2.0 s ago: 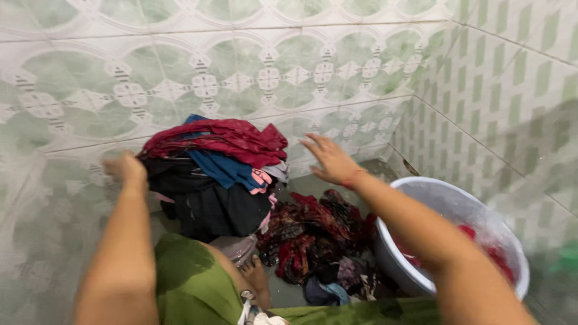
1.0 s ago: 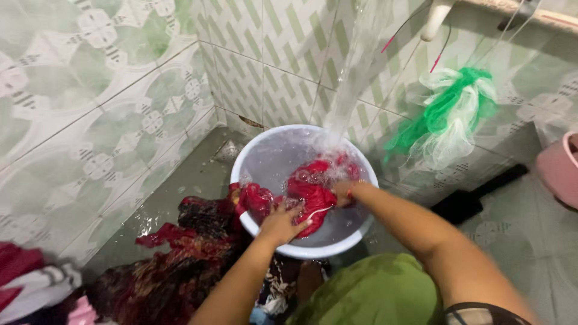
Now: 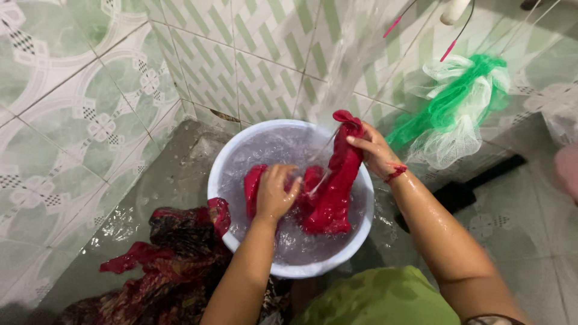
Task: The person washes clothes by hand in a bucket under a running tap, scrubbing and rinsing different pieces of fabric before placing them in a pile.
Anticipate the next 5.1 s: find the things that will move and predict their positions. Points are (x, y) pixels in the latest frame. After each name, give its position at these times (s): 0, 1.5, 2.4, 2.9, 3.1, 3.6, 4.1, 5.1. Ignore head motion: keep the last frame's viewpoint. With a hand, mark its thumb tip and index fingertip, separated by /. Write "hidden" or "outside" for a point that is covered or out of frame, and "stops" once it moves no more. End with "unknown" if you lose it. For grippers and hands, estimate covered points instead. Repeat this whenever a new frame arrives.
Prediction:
plain red cloth: (321, 191) (293, 180) (280, 183) (287, 182) (293, 189) (289, 193) (306, 195) (294, 215)
left hand: (295, 178)/(291, 167) (285, 165)/(274, 160) (275, 191)/(276, 180) (284, 193)/(283, 187) (267, 175)/(264, 164) (272, 202)/(268, 183) (290, 195)/(282, 172) (256, 206)/(254, 195)
right hand: (348, 140)/(342, 125) (311, 177)/(306, 173) (308, 207)/(302, 191) (313, 194)/(311, 176) (317, 172)/(324, 147) (310, 205)/(309, 180) (316, 176)/(312, 164) (317, 206)/(321, 185)

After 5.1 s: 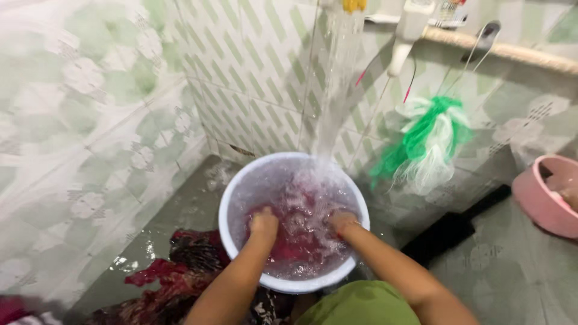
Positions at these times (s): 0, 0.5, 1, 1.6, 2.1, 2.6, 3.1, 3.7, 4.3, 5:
plain red cloth: (294, 230) (299, 239) (303, 181) (287, 217) (283, 218) (300, 217) (310, 223) (300, 220) (297, 237) (281, 208)
left hand: (265, 226)/(264, 216) (221, 234)/(220, 209) (189, 30)/outside (260, 164)/(273, 135) (286, 212)/(289, 200) (288, 208)/(291, 207) (291, 211)/(289, 205) (287, 194)/(280, 194) (274, 213)/(269, 210) (203, 169)/(208, 168)
right hand: (321, 228)/(326, 208) (379, 212)/(367, 179) (417, 30)/outside (336, 136)/(338, 105) (294, 212)/(298, 196) (305, 213)/(302, 199) (311, 216)/(305, 204) (312, 203)/(306, 186) (309, 218)/(306, 205) (359, 175)/(357, 166)

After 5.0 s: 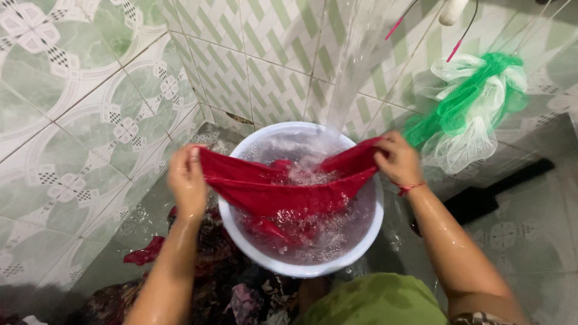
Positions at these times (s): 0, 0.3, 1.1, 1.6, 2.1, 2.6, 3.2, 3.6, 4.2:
plain red cloth: (289, 194) (289, 195) (267, 232) (164, 242) (288, 117) (305, 145) (303, 169) (305, 197) (197, 287)
left hand: (197, 151)/(203, 149) (175, 168)/(188, 171) (250, 255)/(248, 218) outside (190, 245)/(203, 234) (207, 248)/(209, 239) (202, 253)/(202, 242) (192, 267)/(196, 246) (107, 319)/(101, 279)
right hand: (376, 155)/(374, 145) (375, 166)/(376, 153) (201, 197)/(180, 219) (258, 241)/(239, 232) (292, 33)/(268, 4) (299, 126)/(294, 108) (298, 216)/(287, 200) (313, 242)/(291, 224) outside/(5, 298)

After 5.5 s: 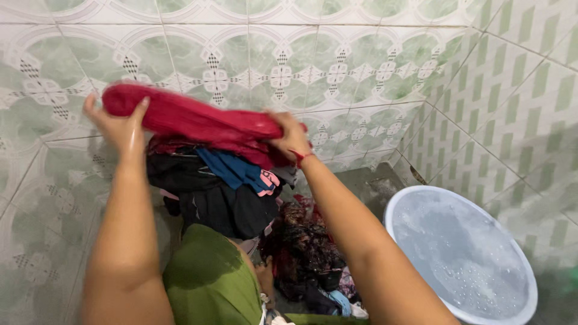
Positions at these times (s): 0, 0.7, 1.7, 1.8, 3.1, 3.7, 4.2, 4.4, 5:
plain red cloth: (199, 119) (220, 145) (221, 161) stops
dark floral cloth with red border: (303, 246) (303, 246) (303, 246) (303, 246) (348, 226) (539, 194) (450, 227) (438, 230) (423, 245)
left hand: (150, 107)/(112, 97) (152, 146)/(146, 138) (342, 212)/(339, 201) (340, 226)/(336, 212) (326, 218)/(320, 213) (484, 201)/(485, 177) (415, 269)/(435, 235) (404, 264)/(423, 247) (422, 262)/(427, 254)
right hand: (269, 143)/(269, 117) (333, 197)/(326, 175) (423, 267)/(421, 251) (425, 269)/(423, 253) (417, 271)/(415, 257) (455, 223)/(513, 193) (474, 272)/(486, 233) (465, 293)/(448, 245) (436, 289)/(435, 257)

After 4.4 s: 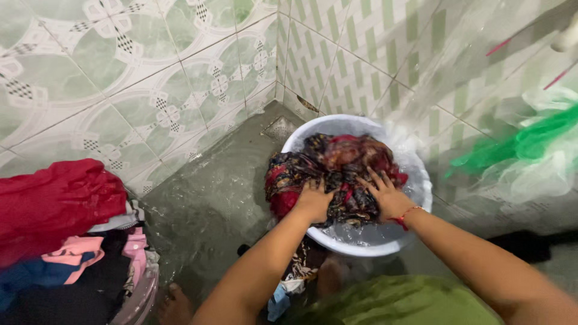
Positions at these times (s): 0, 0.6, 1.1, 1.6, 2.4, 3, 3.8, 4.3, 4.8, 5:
dark floral cloth with red border: (332, 179) (330, 190) (338, 183) (333, 180) (345, 179) (354, 185) (348, 184) (355, 184) stops
left hand: (322, 215)/(335, 186) (344, 193)/(347, 182) (314, 191)/(307, 173) (291, 198)/(280, 187) (332, 206)/(335, 192) (335, 178)/(345, 155) (340, 193)/(343, 188) (336, 164)/(338, 147) (360, 190)/(356, 164) (363, 181)/(358, 159)
right hand: (384, 218)/(356, 176) (363, 214)/(354, 184) (359, 211)/(351, 187) (360, 189)/(366, 175) (365, 221)/(362, 216) (370, 194)/(376, 191) (370, 202)/(362, 192) (395, 177)/(390, 155) stops

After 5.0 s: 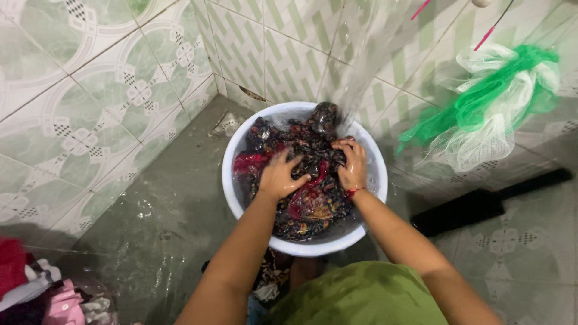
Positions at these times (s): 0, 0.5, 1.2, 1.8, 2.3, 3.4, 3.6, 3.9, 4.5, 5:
dark floral cloth with red border: (303, 176) (299, 174) (295, 180) (285, 201) (169, 254) (179, 275) (157, 270) (161, 251) (179, 235) (192, 264)
left hand: (310, 177)/(302, 153) (323, 168)/(321, 165) (192, 164)/(200, 166) (197, 167)/(213, 176) outside outside outside outside outside (10, 285)/(7, 267)
right hand: (344, 166)/(335, 147) (347, 167)/(339, 147) (327, 162)/(325, 155) (257, 222)/(239, 187) (257, 206)/(250, 190) (204, 236)/(198, 215) (246, 213)/(243, 196) (277, 177)/(278, 169) (278, 139)/(282, 127) (235, 145)/(231, 143)

